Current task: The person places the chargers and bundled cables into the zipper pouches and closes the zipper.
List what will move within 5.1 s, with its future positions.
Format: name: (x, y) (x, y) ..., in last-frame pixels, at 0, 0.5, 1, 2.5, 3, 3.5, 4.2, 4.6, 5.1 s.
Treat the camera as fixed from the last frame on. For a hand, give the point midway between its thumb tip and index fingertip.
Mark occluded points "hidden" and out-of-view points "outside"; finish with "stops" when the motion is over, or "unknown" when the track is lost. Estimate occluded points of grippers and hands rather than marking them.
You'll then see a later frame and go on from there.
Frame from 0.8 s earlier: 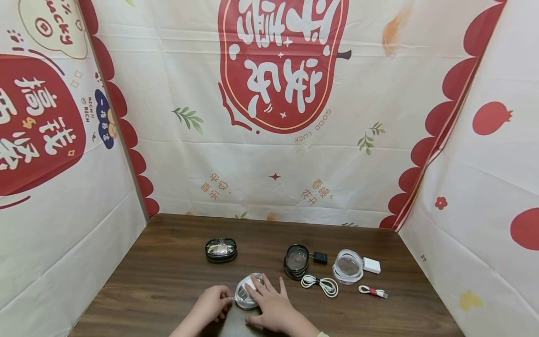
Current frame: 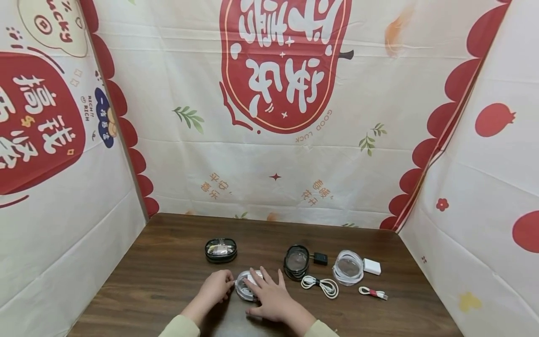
left hand: (242, 284) (241, 288) (242, 293) (242, 281) (242, 282) (241, 286) (244, 296) stops

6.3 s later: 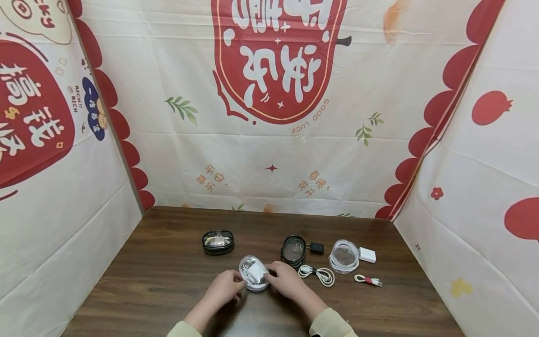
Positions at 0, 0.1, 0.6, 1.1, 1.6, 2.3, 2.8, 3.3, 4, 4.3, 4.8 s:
clear zipper pouch with white trim: (253, 273) (254, 273) (253, 272) (253, 269) (253, 266) (254, 265) (254, 254) (256, 245) stops
left hand: (255, 283) (254, 280) (251, 275) (248, 266) (249, 261) (249, 273) (250, 257) (253, 249) (253, 249) (259, 254) (280, 257)
right hand: (271, 272) (272, 273) (275, 275) (272, 264) (271, 267) (271, 266) (272, 264) (272, 256) (274, 255) (282, 254) (307, 251)

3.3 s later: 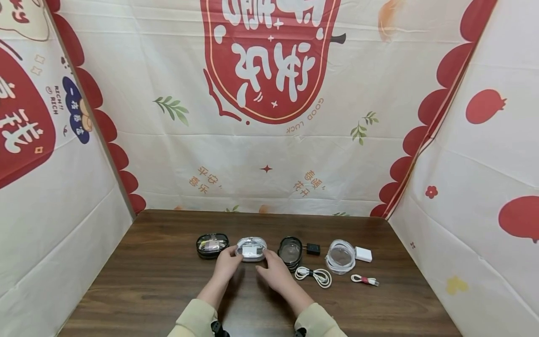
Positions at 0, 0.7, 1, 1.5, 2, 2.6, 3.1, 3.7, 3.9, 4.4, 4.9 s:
clear zipper pouch with black trim: (290, 252) (290, 252) (290, 252) (289, 254) (290, 254) (285, 257) (278, 265) (265, 276) (262, 277) (258, 279) (255, 281)
left hand: (248, 252) (249, 252) (254, 258) (276, 260) (286, 259) (284, 260) (276, 269) (266, 282) (262, 285) (258, 288) (256, 285)
right hand: (268, 258) (270, 258) (278, 256) (304, 253) (309, 253) (301, 258) (297, 266) (283, 277) (279, 280) (274, 283) (273, 285)

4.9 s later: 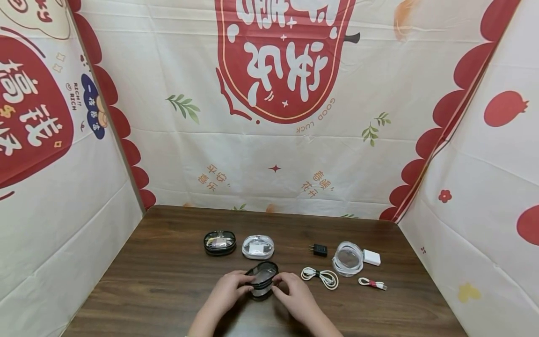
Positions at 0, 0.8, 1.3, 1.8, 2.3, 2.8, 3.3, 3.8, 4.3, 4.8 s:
bundled white cable with black strap: (319, 275) (319, 275) (319, 275) (319, 275) (325, 283) (321, 281) (323, 283) (323, 287) (313, 288) (288, 293)
left hand: (263, 284) (255, 271) (256, 267) (258, 268) (259, 269) (260, 269) (260, 269) (259, 272) (263, 270) (267, 273)
right hand: (279, 285) (272, 296) (273, 296) (309, 280) (335, 279) (335, 282) (339, 284) (338, 282) (328, 278) (306, 283)

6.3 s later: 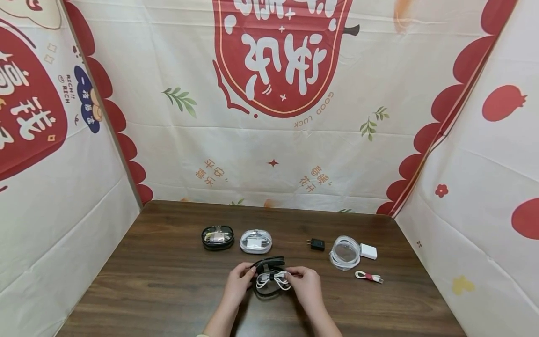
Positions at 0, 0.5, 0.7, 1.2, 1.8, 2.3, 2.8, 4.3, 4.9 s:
right hand: (294, 273) (291, 276) (291, 278) (291, 282) (287, 280) (284, 281) (280, 289) (290, 277) (324, 250)

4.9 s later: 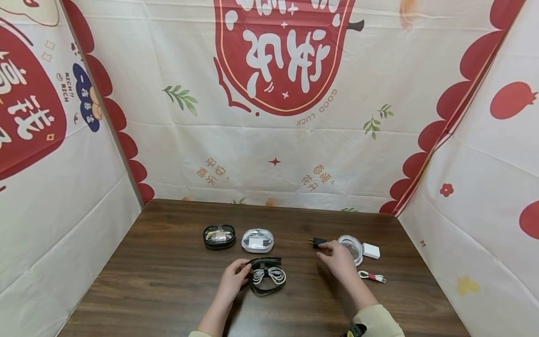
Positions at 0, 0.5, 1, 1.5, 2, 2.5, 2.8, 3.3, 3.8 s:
black wall charger: (319, 242) (320, 242) (319, 245) (314, 252) (303, 267) (288, 278) (283, 279) (282, 275) (279, 279)
right hand: (327, 250) (329, 240) (329, 246) (323, 252) (313, 267) (299, 279) (293, 280) (292, 276) (291, 280)

